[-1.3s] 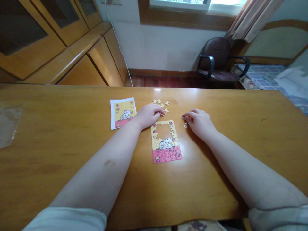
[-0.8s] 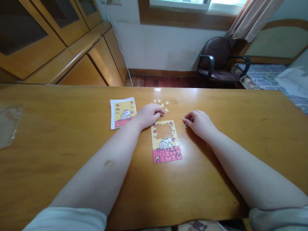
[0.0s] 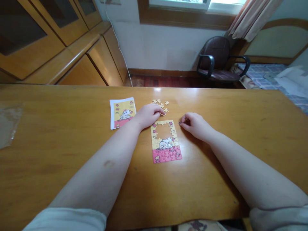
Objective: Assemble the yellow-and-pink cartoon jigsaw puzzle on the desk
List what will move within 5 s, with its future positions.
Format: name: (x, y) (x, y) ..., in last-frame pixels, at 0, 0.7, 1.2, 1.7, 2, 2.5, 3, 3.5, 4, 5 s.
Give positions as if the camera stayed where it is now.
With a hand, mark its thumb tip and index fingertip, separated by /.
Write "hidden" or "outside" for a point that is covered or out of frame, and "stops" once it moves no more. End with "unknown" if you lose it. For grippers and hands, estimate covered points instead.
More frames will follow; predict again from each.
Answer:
white and yellow jigsaw piece: (180, 121) (179, 121) (181, 124) (174, 136) (169, 140) (170, 141) (169, 140) (167, 138) (165, 138) (164, 137)
right hand: (182, 124)/(183, 124) (181, 127)/(180, 124) (182, 125)/(183, 125) (175, 139)/(173, 140) (168, 144)/(167, 141) (171, 153)/(172, 151) (171, 154)/(171, 150) (170, 152)/(169, 147) (169, 151)/(166, 144) (168, 150)/(165, 142)

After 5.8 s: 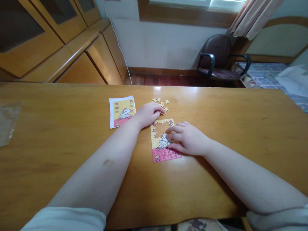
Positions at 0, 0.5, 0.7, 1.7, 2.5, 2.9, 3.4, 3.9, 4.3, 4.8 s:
jigsaw piece with dark markings: hidden hidden hidden (186, 126) (182, 136) (173, 142) (171, 139) (171, 137) stops
right hand: (168, 148)/(166, 139) (168, 151)/(163, 140) (167, 151)/(163, 140) (187, 126)/(189, 130) (186, 137)/(185, 136) (175, 142)/(173, 142) (172, 140)/(171, 141) (175, 143)/(173, 140) (174, 140)/(172, 139) (174, 137)/(172, 135)

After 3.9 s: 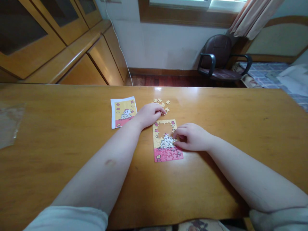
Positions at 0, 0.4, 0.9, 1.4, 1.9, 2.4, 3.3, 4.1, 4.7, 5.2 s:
left hand: (159, 112)/(165, 114) (159, 112)/(165, 115) (159, 112)/(165, 115) (159, 112)/(165, 115) (159, 112)/(165, 115) (159, 112)/(165, 114) (151, 104)/(155, 102) (157, 111)/(157, 113) (157, 113)/(157, 113) (158, 116)/(159, 114)
right hand: (176, 143)/(174, 141) (175, 140)/(173, 139) (175, 137)/(173, 135) (175, 137)/(172, 136) (174, 140)/(172, 141) (177, 137)/(176, 140) (176, 133)/(174, 135) stops

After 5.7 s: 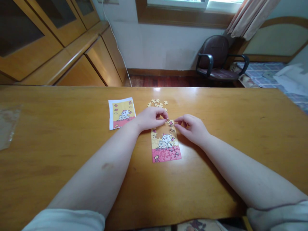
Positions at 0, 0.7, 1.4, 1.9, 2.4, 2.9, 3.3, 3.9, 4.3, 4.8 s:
yellow jigsaw piece: (168, 121) (171, 127) (164, 135) (165, 135) (163, 133) stops
left hand: (165, 121)/(166, 121) (163, 115)/(166, 118) (161, 113)/(164, 115) (162, 113)/(164, 115) (162, 114)/(164, 115) (162, 113)/(165, 115) (162, 112)/(164, 114) (159, 110)/(162, 111) (163, 116)/(166, 117) (164, 118)/(166, 119)
right hand: (175, 125)/(175, 124) (173, 129)/(172, 129) (168, 138)/(164, 136) (169, 143)/(167, 142) (168, 143)/(165, 138) (168, 143)/(165, 137) (168, 143)/(164, 136) (168, 138)/(166, 130) (172, 126)/(172, 123) (172, 126)/(172, 115)

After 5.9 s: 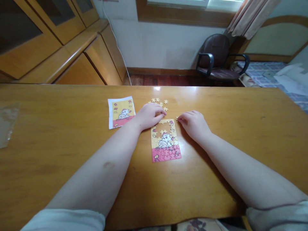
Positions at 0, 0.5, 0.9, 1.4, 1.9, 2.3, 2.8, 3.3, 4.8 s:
yellow jigsaw piece: (178, 118) (179, 119) (179, 120) (171, 131) (170, 130) (171, 132) (169, 131) stops
right hand: (180, 119)/(178, 122) (182, 121)/(179, 119) (182, 121)/(179, 121) (171, 131)/(170, 132) (171, 131)/(171, 131) (173, 134)/(175, 132) (171, 134)/(172, 132) (170, 133)/(171, 132) (173, 131)/(170, 131)

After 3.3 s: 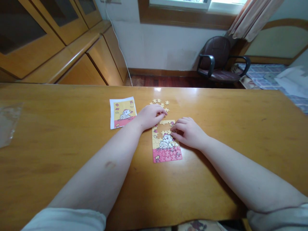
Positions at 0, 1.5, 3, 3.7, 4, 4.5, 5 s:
yellow jigsaw piece: hidden hidden (157, 108) (161, 110) (169, 120) (171, 125) (170, 136)
left hand: (164, 114)/(166, 116) (163, 112)/(166, 113) (155, 110)/(157, 106) (160, 110)/(161, 111) (167, 118)/(168, 117) (171, 124)/(168, 122) (160, 106)/(161, 106)
right hand: (171, 134)/(172, 133) (174, 132)/(172, 132) (171, 132)/(170, 131) (173, 130)/(171, 130) (175, 126)/(175, 123) (174, 130)/(174, 128) (171, 141)/(172, 141)

